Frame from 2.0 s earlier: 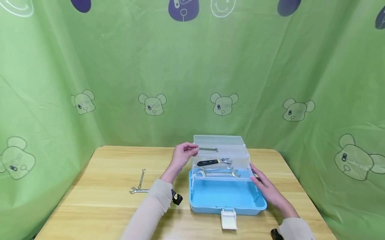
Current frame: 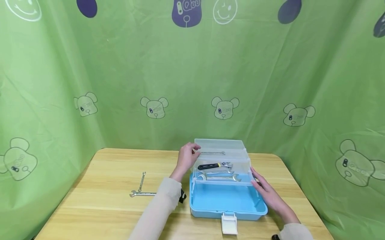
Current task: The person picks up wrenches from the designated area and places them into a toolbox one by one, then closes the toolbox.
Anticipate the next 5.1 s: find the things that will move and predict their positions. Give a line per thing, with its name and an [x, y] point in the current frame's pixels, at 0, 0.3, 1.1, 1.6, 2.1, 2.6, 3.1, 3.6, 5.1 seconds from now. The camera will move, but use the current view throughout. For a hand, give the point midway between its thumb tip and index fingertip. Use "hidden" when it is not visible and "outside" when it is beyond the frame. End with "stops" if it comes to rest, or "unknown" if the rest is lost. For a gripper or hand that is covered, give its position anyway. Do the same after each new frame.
longer silver open-end wrench: [145, 194] [145, 194] [145, 194] [145, 194] [146, 193] [147, 195] [147, 196] [149, 195] [150, 181]
left hand: [210, 149] [210, 149] [177, 174] [151, 192] [147, 194] [145, 197] [146, 197] [150, 192] [147, 181]

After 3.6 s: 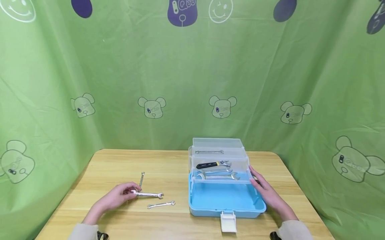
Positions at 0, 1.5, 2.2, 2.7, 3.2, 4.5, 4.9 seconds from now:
longer silver open-end wrench: [147, 195] [148, 181] [151, 171] [166, 162] [183, 156] [205, 154] [207, 152]
left hand: [149, 192] [146, 181] [149, 174] [164, 164] [181, 156] [205, 152] [209, 151]

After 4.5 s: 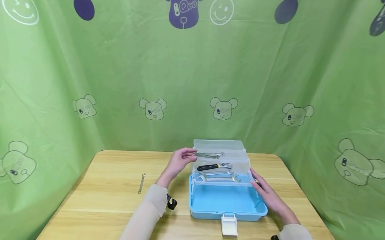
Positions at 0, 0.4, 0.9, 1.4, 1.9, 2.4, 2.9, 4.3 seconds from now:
left hand: [206, 154] [210, 152] [212, 152] [212, 153] [212, 153] [206, 154] [165, 170] [151, 189]

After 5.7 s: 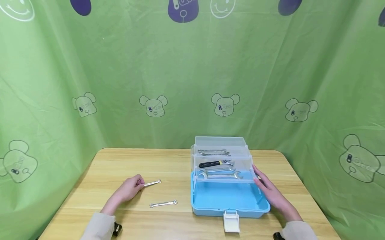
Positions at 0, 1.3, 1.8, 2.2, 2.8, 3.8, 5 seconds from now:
small thin silver wrench: [152, 183] [152, 179] [156, 168] [157, 164] [164, 160] [189, 145] [201, 142]
left hand: [154, 184] [155, 177] [157, 168] [157, 164] [165, 160] [189, 146] [204, 141]

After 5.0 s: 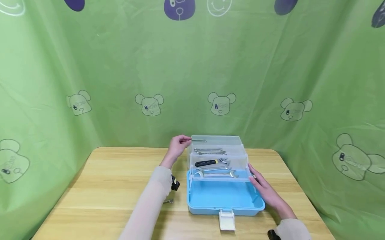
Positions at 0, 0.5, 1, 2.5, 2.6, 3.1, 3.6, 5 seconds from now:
short silver open-end wrench: [167, 201] [167, 201] [167, 201] [167, 201] [167, 201] [161, 203] [162, 201] [159, 186]
left hand: [200, 140] [202, 139] [203, 138] [164, 197] [163, 201] [159, 204] [162, 200] [161, 184]

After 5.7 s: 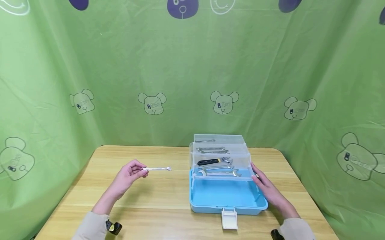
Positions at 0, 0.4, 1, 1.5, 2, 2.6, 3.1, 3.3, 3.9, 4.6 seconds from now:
short silver open-end wrench: [157, 169] [156, 163] [169, 155] [180, 149] [190, 144] [202, 139] [206, 140] stops
left hand: [156, 169] [155, 164] [169, 156] [180, 150] [189, 144] [204, 139] [209, 139] stops

